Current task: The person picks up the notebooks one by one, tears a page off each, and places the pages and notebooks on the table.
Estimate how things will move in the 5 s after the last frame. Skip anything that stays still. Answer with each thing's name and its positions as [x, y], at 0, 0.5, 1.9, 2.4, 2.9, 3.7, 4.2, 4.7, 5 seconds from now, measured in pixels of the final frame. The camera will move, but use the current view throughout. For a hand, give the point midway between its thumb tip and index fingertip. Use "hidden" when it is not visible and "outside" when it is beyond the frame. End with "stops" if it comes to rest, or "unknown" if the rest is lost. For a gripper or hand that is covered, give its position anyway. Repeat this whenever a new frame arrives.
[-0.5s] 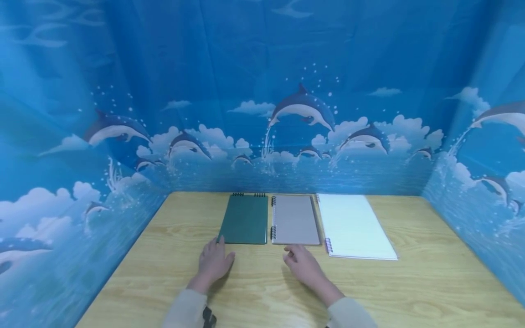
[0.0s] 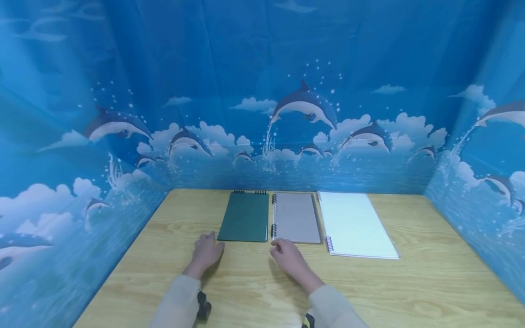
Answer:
green spiral notebook: [245, 216] [245, 216] [246, 217] [244, 217] [241, 220] [236, 253] [233, 274] [233, 282] [232, 282]
left hand: [216, 238] [216, 235] [220, 237] [219, 232] [217, 235] [204, 275] [201, 299] [198, 308] [199, 308]
right hand: [271, 247] [264, 246] [263, 238] [261, 236] [262, 233] [259, 277] [259, 301] [256, 307] [256, 307]

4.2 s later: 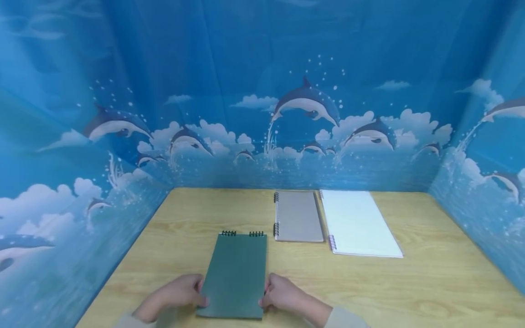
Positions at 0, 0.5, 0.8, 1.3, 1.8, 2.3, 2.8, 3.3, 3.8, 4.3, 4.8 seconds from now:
green spiral notebook: [235, 274] [235, 282] [234, 282] [234, 279] [232, 276] [233, 274] [234, 273] [239, 257] [241, 251] stops
left hand: [203, 299] [200, 308] [201, 308] [196, 289] [193, 273] [199, 253] [210, 237] [218, 222] [221, 229] stops
right hand: [261, 301] [259, 307] [259, 307] [266, 295] [251, 288] [253, 267] [265, 267] [261, 300] stops

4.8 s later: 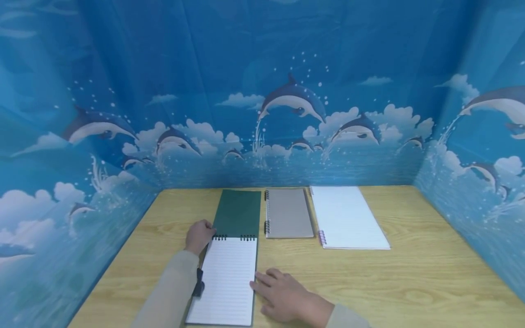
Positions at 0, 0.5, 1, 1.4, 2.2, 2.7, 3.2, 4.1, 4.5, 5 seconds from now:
green spiral notebook: [233, 250] [233, 250] [233, 249] [233, 249] [233, 249] [233, 249] [233, 249] [228, 271] stops
white lined notebook page: [226, 280] [226, 280] [226, 280] [226, 280] [231, 275] [231, 274] [229, 265] [225, 253] [218, 248] [208, 248]
left hand: [212, 230] [211, 230] [232, 262] [240, 303] [236, 306] [229, 299] [225, 271] [215, 242] [204, 238] [189, 235]
right hand: [253, 298] [253, 294] [252, 292] [252, 291] [260, 291] [261, 291] [261, 274] [253, 241] stops

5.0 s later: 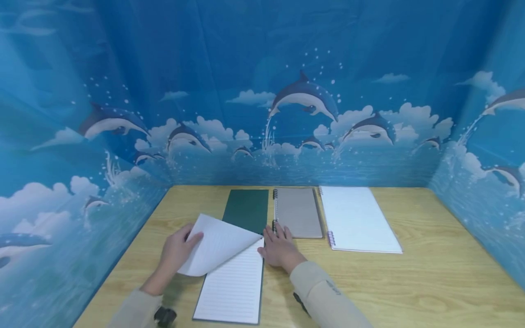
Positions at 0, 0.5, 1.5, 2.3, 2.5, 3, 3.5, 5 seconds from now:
green spiral notebook: [237, 266] [238, 264] [239, 261] [240, 260] [240, 260] [239, 257] [239, 255] hidden
white lined notebook page: [216, 245] [214, 251] [212, 255] [210, 254] [210, 254] [209, 254] [204, 251] [188, 243]
left hand: [198, 232] [194, 244] [191, 250] [189, 245] [189, 246] [189, 246] [185, 245] [159, 244]

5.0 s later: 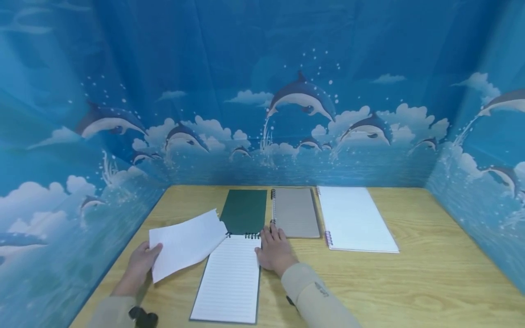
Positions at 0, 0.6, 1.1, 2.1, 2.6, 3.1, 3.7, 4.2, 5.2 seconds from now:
white lined notebook page: [185, 243] [184, 243] [179, 245] [170, 245] [157, 230] [170, 220] [173, 240] [168, 251] [158, 249]
left hand: [156, 244] [154, 244] [146, 248] [137, 249] [121, 232] [144, 220] [170, 264] [167, 281] [203, 230]

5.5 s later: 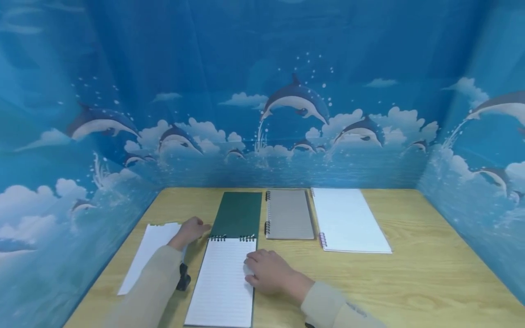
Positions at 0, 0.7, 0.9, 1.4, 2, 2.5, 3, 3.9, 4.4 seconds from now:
green spiral notebook: [231, 252] [231, 251] [231, 252] [230, 252] [224, 272] [221, 276] stops
left hand: [203, 227] [209, 226] [211, 224] [210, 224] [205, 237] [208, 244] [210, 248] [219, 251] [253, 225]
right hand: [244, 269] [243, 291] [243, 291] [243, 289] [244, 293] [247, 294] [244, 290] [259, 283] [312, 238]

